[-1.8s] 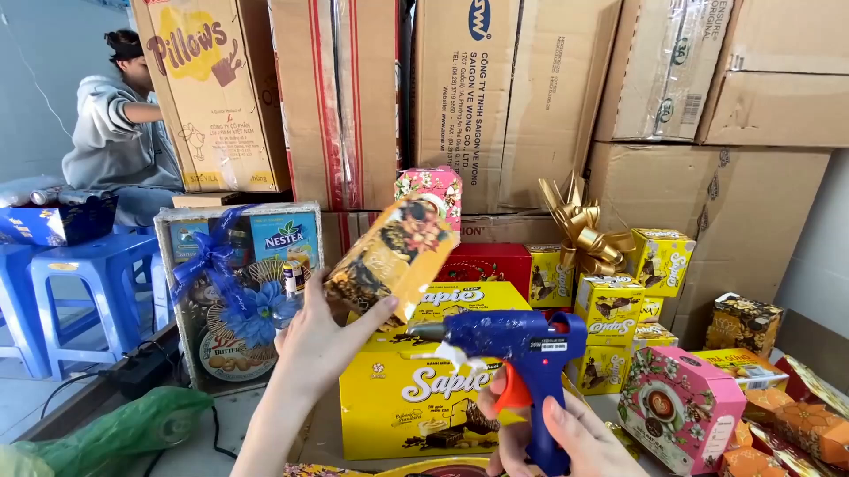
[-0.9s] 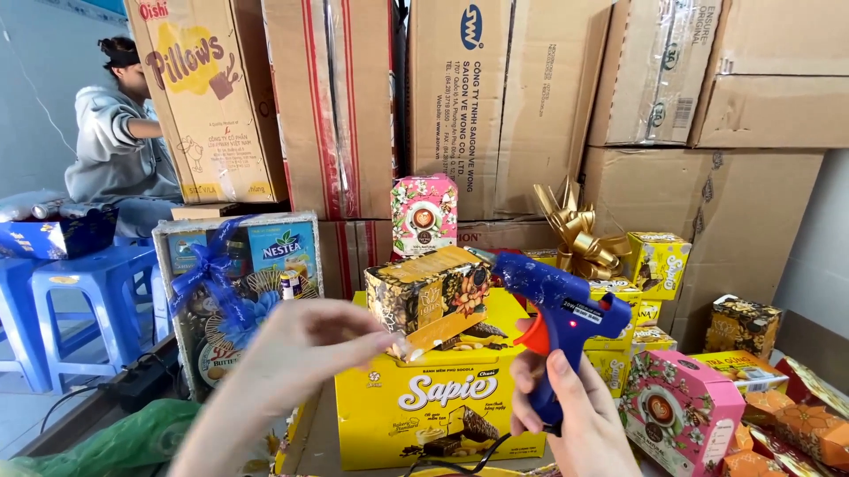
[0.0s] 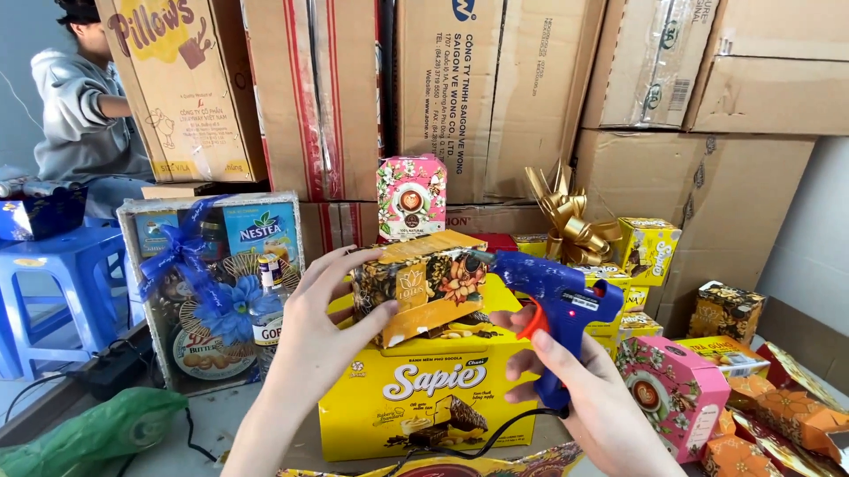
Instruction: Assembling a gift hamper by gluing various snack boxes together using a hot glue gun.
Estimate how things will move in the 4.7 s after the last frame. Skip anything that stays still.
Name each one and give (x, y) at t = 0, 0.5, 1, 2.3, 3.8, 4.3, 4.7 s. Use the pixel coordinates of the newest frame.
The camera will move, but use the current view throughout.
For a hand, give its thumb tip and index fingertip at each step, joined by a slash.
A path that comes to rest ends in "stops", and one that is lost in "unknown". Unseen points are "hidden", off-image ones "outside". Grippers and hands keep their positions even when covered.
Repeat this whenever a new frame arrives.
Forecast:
orange floral Lotus box: (422, 286) (415, 233) (453, 255) (432, 249) (431, 282) (366, 230) (391, 247)
blue hot glue gun: (560, 303) (568, 323) (557, 337) (560, 328) (559, 332) (445, 447) hidden
left hand: (394, 306)/(382, 257) (340, 261)/(333, 271) (368, 265)/(390, 262) (354, 261)/(340, 275) (350, 266)/(373, 272) (281, 241)/(296, 242) (337, 257)/(332, 209)
right hand: (538, 335)/(514, 322) (529, 363)/(521, 355) (515, 364)/(520, 370) (516, 357)/(518, 363) (526, 350)/(520, 350) (429, 467)/(441, 460) (425, 476)/(434, 395)

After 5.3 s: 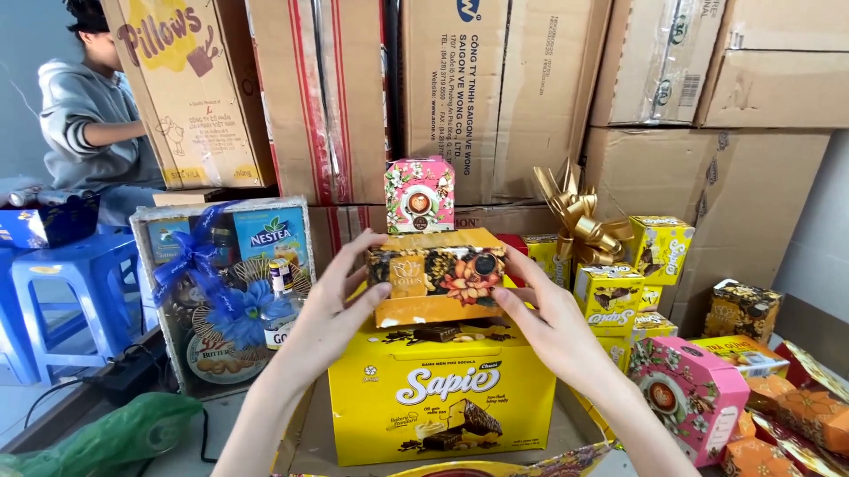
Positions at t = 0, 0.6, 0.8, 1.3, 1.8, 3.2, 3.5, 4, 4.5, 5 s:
orange floral Lotus box: (436, 277) (445, 282) (451, 285) (448, 282) stops
left hand: (387, 283)/(388, 235) (390, 295)/(400, 255) (389, 298)/(398, 267) (381, 307)/(391, 263) (386, 313)/(376, 257) (386, 314)/(378, 259) (371, 285)/(369, 254) (313, 268)/(318, 249) (383, 281)/(377, 279) (332, 270)/(332, 261)
right hand: (503, 291)/(502, 242) (504, 299)/(493, 251) (506, 299)/(493, 251) (501, 302)/(509, 254) (496, 306)/(493, 287) (499, 307)/(497, 289) (518, 289)/(507, 278) (635, 251)/(586, 254) (553, 283)/(505, 284) (615, 301)/(641, 264)

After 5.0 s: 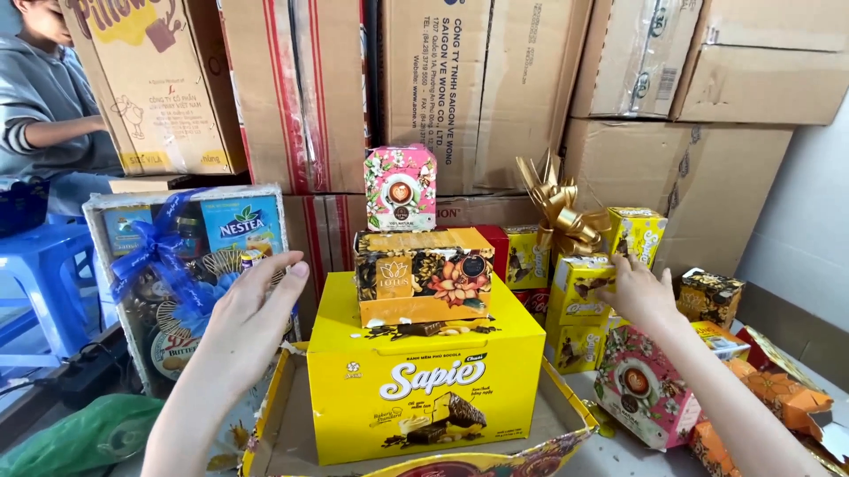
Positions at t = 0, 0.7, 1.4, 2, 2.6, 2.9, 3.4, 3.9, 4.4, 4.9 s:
small yellow Sapie box: (584, 288) (507, 183) (447, 196) (591, 365) (602, 453) stops
left hand: (301, 262)/(303, 253) (364, 296)/(348, 229) (371, 301)/(368, 243) (377, 296)/(339, 217) (365, 309)/(355, 269) (362, 312)/(353, 276) (365, 321)/(364, 295) (341, 324)/(345, 330) (355, 302)/(356, 338) (354, 296)/(360, 338)
right hand: (589, 292)/(614, 255) (518, 185)/(535, 142) (455, 205)/(459, 163) (580, 357)/(604, 327) (483, 282)/(500, 215) (472, 281)/(473, 229) (473, 284)/(475, 234) stops

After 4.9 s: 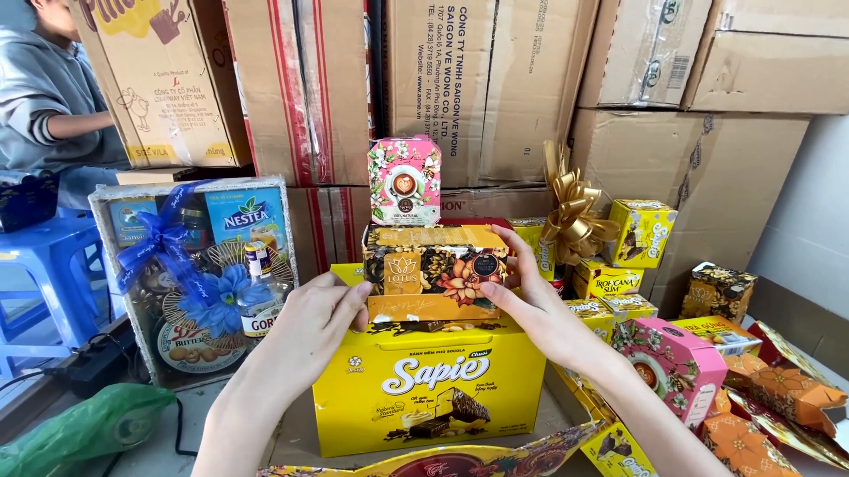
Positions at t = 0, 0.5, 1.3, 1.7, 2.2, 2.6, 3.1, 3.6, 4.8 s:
left hand: (363, 291)/(369, 333) (373, 291)/(370, 335) (363, 305)/(367, 333) (361, 300)/(354, 343) (369, 308)/(364, 326) (377, 302)/(368, 320) (343, 290)/(359, 320) (363, 284)/(358, 330) (336, 326)/(334, 336)

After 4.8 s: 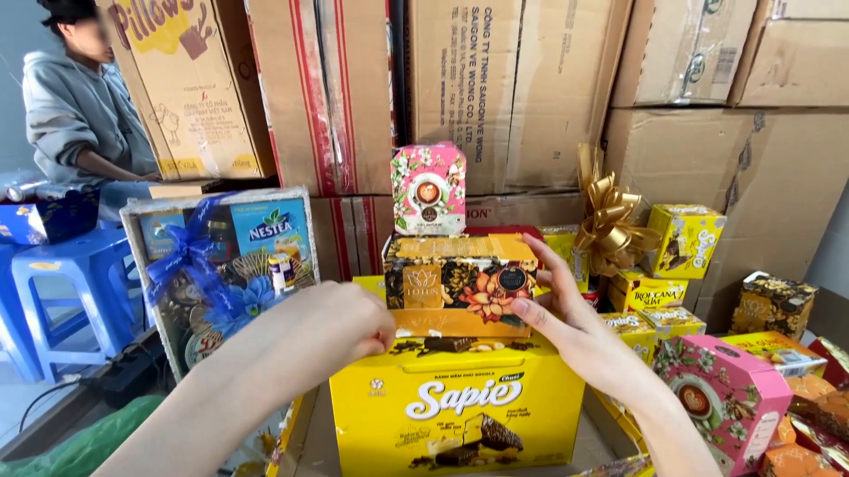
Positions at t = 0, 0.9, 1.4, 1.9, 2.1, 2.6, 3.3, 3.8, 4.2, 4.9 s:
left hand: (362, 343)/(360, 353) (285, 279)/(299, 297) (395, 303)/(389, 232) (397, 313)/(393, 247) (397, 313)/(391, 244) (401, 304)/(396, 243) stops

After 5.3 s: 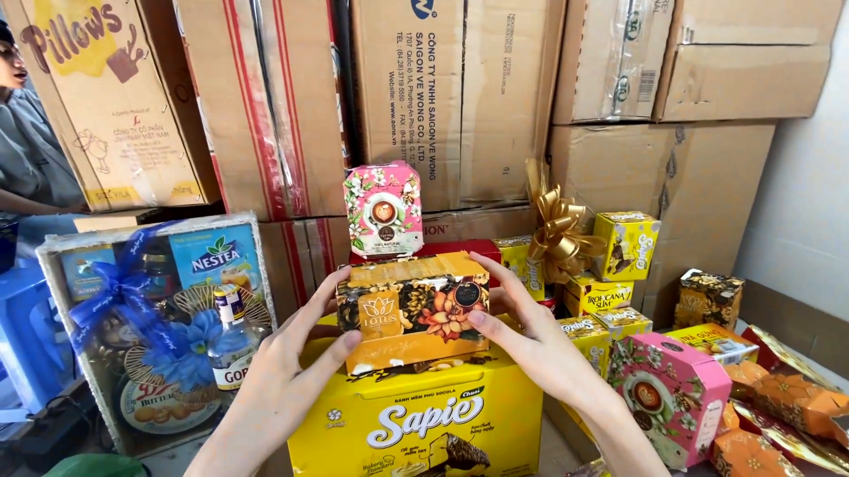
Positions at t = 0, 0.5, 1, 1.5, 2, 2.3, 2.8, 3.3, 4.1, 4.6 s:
small yellow Sapie box: (585, 342) (585, 342) (585, 342) (561, 362) (524, 172) (439, 231) (446, 231) (453, 235) stops
small yellow Sapie box: (625, 245) (625, 245) (625, 245) (625, 245) (625, 245) (625, 245) (625, 245) (625, 245) (640, 245) (502, 61)
left hand: (354, 332)/(344, 272) (354, 331)/(348, 273) (349, 330)/(343, 274) (355, 328)/(344, 275) (355, 325)/(349, 270) (360, 321)/(348, 270) (361, 321)/(348, 269) (366, 328)/(322, 249) (288, 310)/(268, 268) (269, 301)/(267, 270)
right hand: (473, 310)/(468, 254) (527, 283)/(505, 263) (585, 344)/(572, 302) (584, 368)/(569, 330) (526, 167)/(530, 120) (444, 215)/(425, 203) (464, 221)/(434, 247) (516, 198)/(477, 218) (644, 257)/(660, 234) (530, 107)/(560, 18)

